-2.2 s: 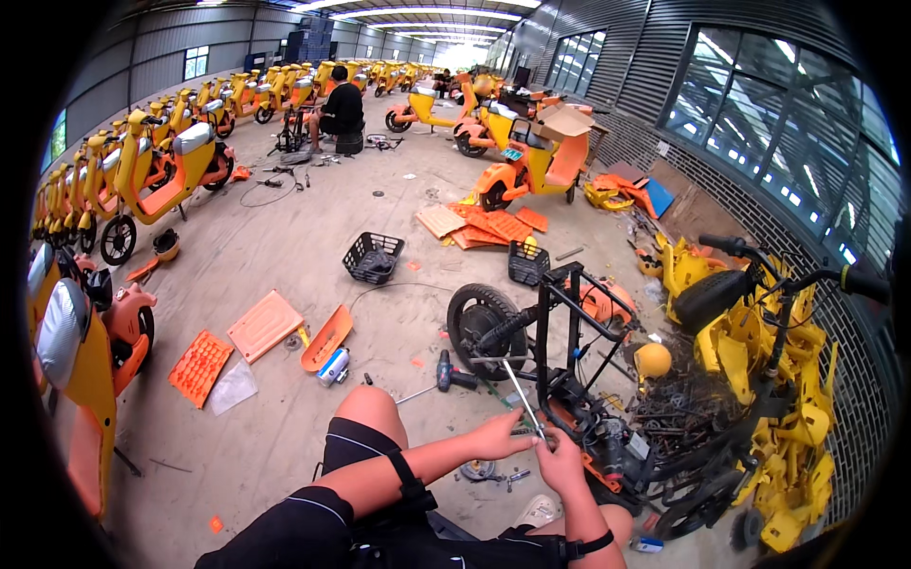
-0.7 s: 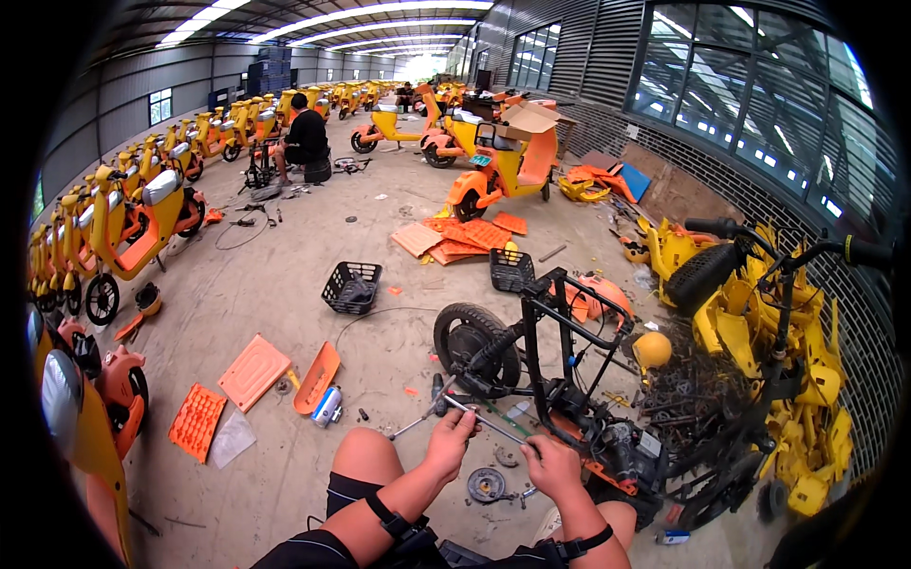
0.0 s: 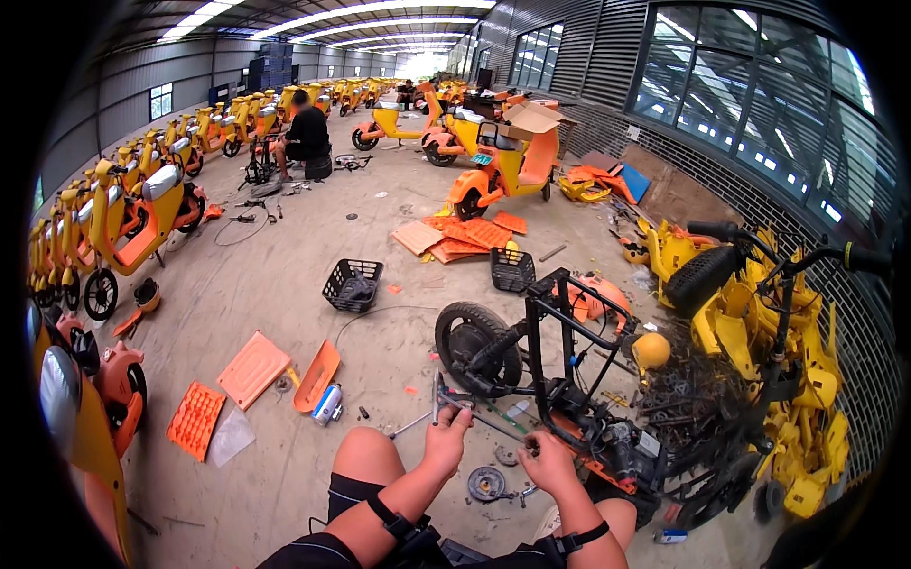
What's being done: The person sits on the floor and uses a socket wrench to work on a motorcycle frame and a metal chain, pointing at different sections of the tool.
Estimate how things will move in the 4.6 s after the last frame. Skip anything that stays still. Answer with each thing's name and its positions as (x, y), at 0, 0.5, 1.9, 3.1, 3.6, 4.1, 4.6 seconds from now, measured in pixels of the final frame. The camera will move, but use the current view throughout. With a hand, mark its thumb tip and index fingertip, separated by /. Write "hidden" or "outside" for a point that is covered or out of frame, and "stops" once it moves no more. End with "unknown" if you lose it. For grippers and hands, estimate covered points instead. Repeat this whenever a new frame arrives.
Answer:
T-handle socket wrench with attached chain: (484, 421) (477, 417) (479, 413) (459, 445) (470, 445) (478, 432) (490, 434)
left hand: (466, 409)/(470, 406) (440, 397)/(452, 398) (428, 390)/(444, 393) (466, 410)/(471, 415) (458, 406)/(467, 410) (475, 415)/(481, 420) (509, 443)/(507, 447)
right hand: (518, 452)/(528, 440) (523, 448)/(530, 439) (541, 442)/(541, 432) (469, 485)/(476, 472) (479, 472)/(487, 467) (493, 463)/(499, 463) (506, 461)/(514, 456)

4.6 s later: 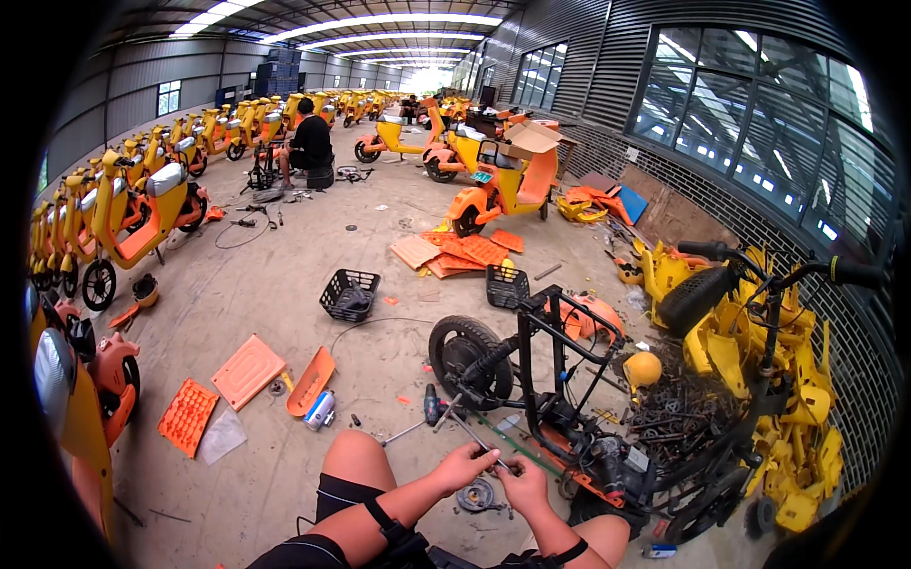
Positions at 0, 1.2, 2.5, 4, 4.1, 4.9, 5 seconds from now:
T-handle socket wrench with attached chain: (480, 442) (476, 444) (475, 444) (512, 427) (510, 430) (471, 456) (469, 462)
left hand: (498, 450)/(496, 455) (490, 456)/(484, 452) (480, 440)/(478, 448) (456, 459)/(457, 446) (463, 456)/(465, 444) (435, 436)/(425, 397) (438, 450)/(440, 417)
right hand: (494, 469)/(502, 465) (495, 482)/(506, 475) (501, 471)/(511, 462) (532, 460)/(537, 456) (531, 462)/(537, 458) (506, 482)/(515, 475) (505, 486)/(514, 478)

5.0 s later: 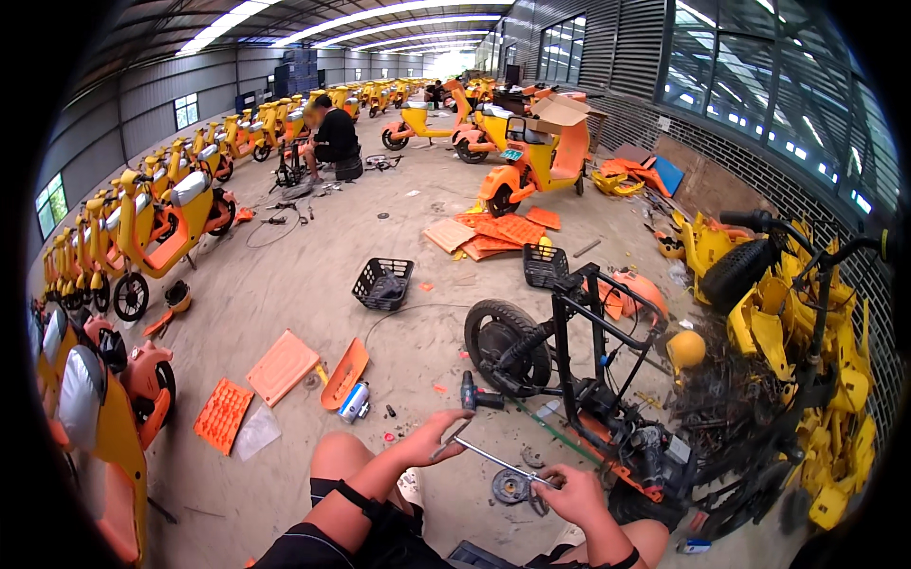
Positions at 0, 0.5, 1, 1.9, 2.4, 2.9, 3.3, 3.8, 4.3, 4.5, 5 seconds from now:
left hand: (465, 446)/(467, 411) (483, 424)/(477, 433) (488, 423)/(484, 434) (491, 428)/(485, 432) (494, 436)/(487, 435) stops

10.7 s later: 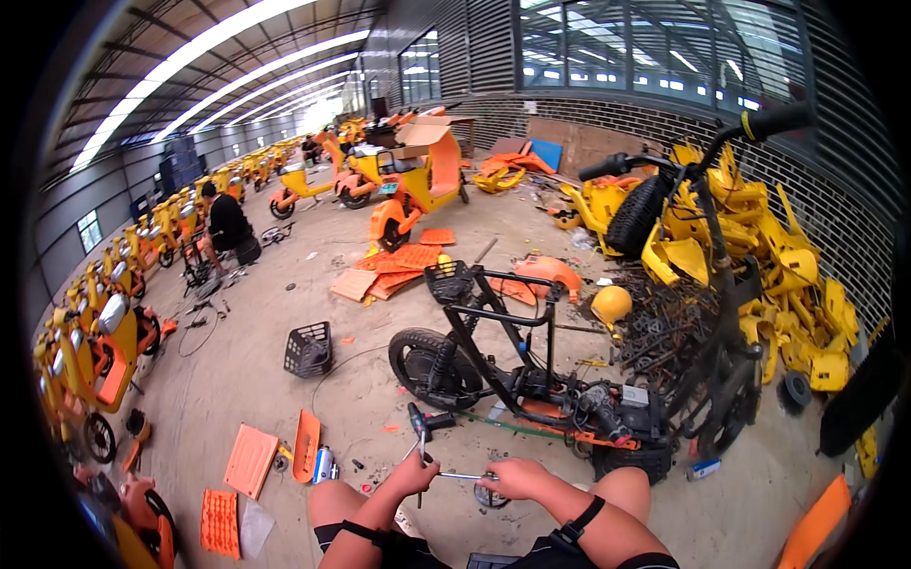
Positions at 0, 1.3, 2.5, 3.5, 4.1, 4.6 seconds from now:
T-handle socket wrench with attached chain: (464, 477) (484, 447) (478, 465) (478, 480) (483, 453) (435, 441)
left hand: (439, 464)/(428, 465) (440, 459)/(425, 436) (143, 427)/(136, 342) (441, 479)/(449, 459) (438, 475)/(429, 470) (411, 429)/(432, 432)
right hand: (479, 484)/(493, 479) (501, 458)/(514, 457) (495, 471)/(502, 465) (507, 476)/(509, 470) (501, 460)/(502, 452) (462, 458)/(458, 441)

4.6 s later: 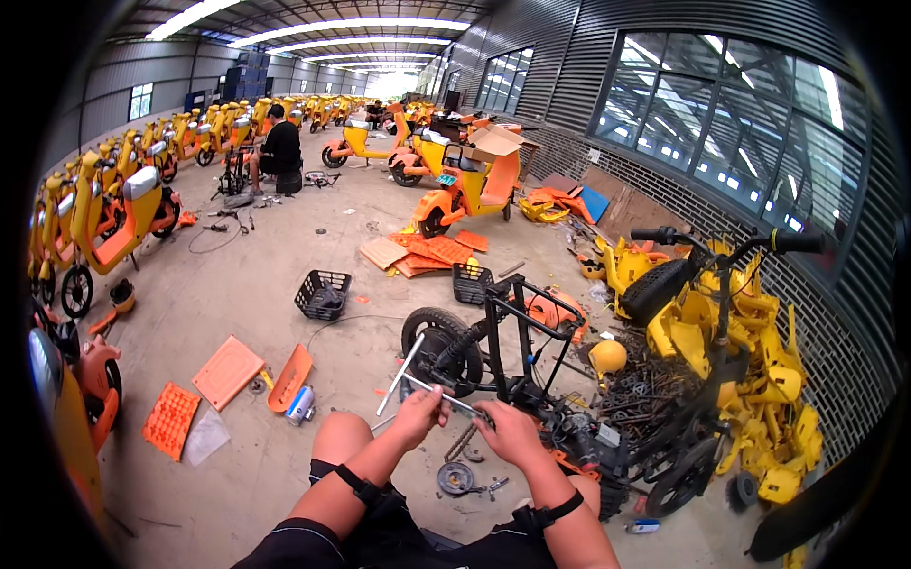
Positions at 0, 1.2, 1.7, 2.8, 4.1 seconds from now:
T-handle socket wrench with attached chain: (454, 401) (246, 193) (209, 195) (221, 192) (227, 204)
left hand: (436, 385)/(451, 394) (172, 195)/(199, 190) (140, 202)/(164, 195) (155, 197)/(177, 193) (155, 208)/(174, 205)
right hand: (475, 422)/(477, 406) (374, 310)/(335, 222) (223, 315)/(181, 243) (333, 285)/(311, 272) (462, 386)/(454, 376)

